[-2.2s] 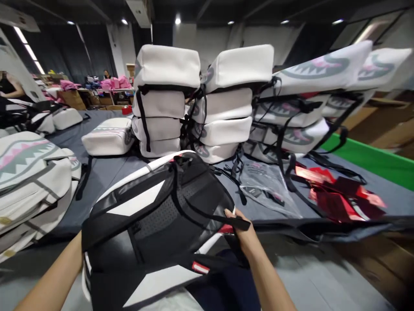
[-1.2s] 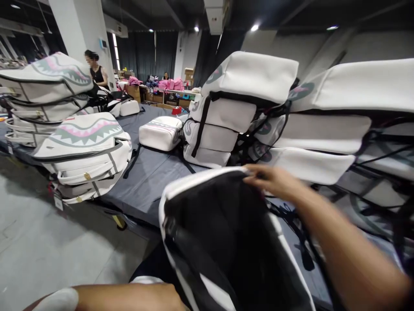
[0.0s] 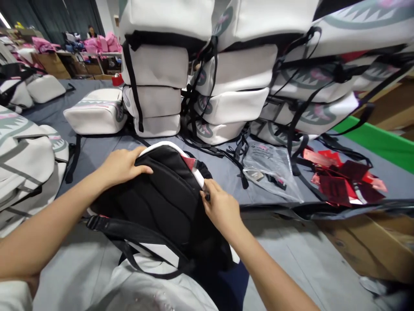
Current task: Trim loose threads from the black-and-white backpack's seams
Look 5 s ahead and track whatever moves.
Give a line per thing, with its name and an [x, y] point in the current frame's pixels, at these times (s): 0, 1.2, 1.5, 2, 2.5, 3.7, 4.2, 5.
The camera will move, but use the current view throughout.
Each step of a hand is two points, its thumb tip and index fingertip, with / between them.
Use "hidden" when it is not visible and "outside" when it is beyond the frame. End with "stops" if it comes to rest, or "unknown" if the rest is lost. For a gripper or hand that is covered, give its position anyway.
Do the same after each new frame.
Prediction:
black-and-white backpack: [165, 207] [178, 211] [173, 213] [163, 198] [153, 193] [152, 190] [149, 188] [150, 196]
green thread-trimming pen: [206, 195] [225, 202] [209, 194] [215, 185] [209, 182] [211, 179] [210, 180] [207, 182]
left hand: [151, 168]/[147, 151] [194, 195]/[189, 181] [190, 194]/[186, 182] [188, 193]/[184, 185] [188, 192]/[184, 185] [186, 191]/[183, 187] stops
right hand: [206, 192]/[204, 186] [219, 196]/[221, 186] [195, 189]/[202, 189] [199, 179]/[201, 185] [196, 176]/[198, 183] stops

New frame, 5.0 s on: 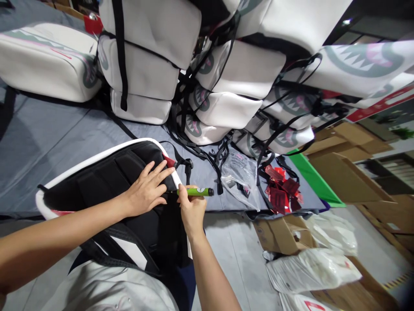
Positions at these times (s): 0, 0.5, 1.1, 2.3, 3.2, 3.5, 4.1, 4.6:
black-and-white backpack: [120, 203] [118, 211] [128, 243] [133, 223] [135, 212] stops
green thread-trimming pen: [193, 192] [191, 193] [185, 274] [171, 216] [160, 195] stops
left hand: [166, 199]/[161, 194] [165, 197]/[162, 192] [151, 229]/[138, 223] [143, 183]/[164, 153] [144, 174]/[157, 149] stops
right hand: [181, 184]/[180, 191] [181, 184]/[180, 191] [167, 233]/[177, 219] [160, 209]/[168, 189] [151, 195]/[145, 186] stops

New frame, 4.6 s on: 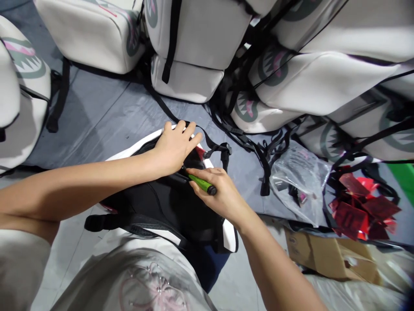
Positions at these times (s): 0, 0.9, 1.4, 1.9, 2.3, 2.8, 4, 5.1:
black-and-white backpack: [169, 194] [169, 200] [170, 203] [169, 206] [170, 207] [169, 202] [163, 194] [164, 186]
green thread-trimming pen: [202, 184] [200, 183] [193, 181] [186, 177] [189, 178] [184, 174] [181, 171] [288, 203]
left hand: [183, 159]/[199, 134] [183, 160]/[200, 133] [170, 160]/[200, 129] [164, 156]/[197, 126] [162, 151]/[188, 115] [165, 149]/[178, 113] [165, 148]/[175, 118] [167, 141]/[171, 118]
right hand: [192, 182]/[185, 173] [191, 181]/[186, 173] [184, 178]/[180, 167] [179, 176]/[177, 165] [182, 177]/[179, 166] [174, 170]/[170, 160] [174, 169]/[169, 158] [278, 186]/[267, 174]

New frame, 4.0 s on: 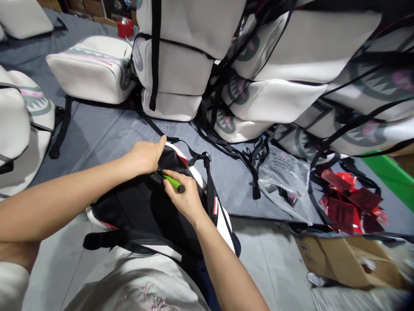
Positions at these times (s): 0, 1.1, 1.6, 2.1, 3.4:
black-and-white backpack: [158, 206] [159, 199] [168, 191] [169, 196] [162, 218]
green thread-trimming pen: [173, 182] [267, 201] [284, 208] [294, 213] [193, 183]
small printed tag: hidden hidden hidden [288, 199] [180, 178]
left hand: [157, 164]/[164, 137] [158, 157]/[161, 137] [152, 155]/[157, 137] [159, 155]/[161, 139] [143, 178]/[137, 155]
right hand: [166, 181]/[161, 172] [256, 187]/[246, 178] unknown

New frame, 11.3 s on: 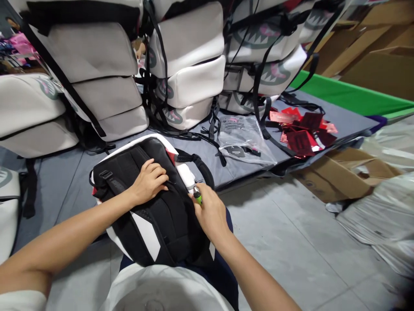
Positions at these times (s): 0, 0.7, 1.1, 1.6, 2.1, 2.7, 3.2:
black-and-white backpack: [152, 207] [149, 204] [146, 208] [143, 211] [138, 211] [141, 213] [138, 210]
green thread-trimming pen: [197, 195] [170, 178] [168, 177] [167, 178] [166, 180] [160, 172] [155, 141]
left hand: [169, 185]/[167, 180] [166, 185]/[164, 181] [164, 185]/[162, 183] [162, 187]/[161, 184] [159, 187]/[160, 184] [133, 162]/[121, 149] [140, 169]/[132, 152]
right hand: [192, 194]/[191, 190] [170, 178]/[169, 175] [168, 179]/[166, 178] [168, 184]/[167, 180] [165, 185]/[166, 182] [162, 167]/[161, 170] [145, 138]/[149, 140]

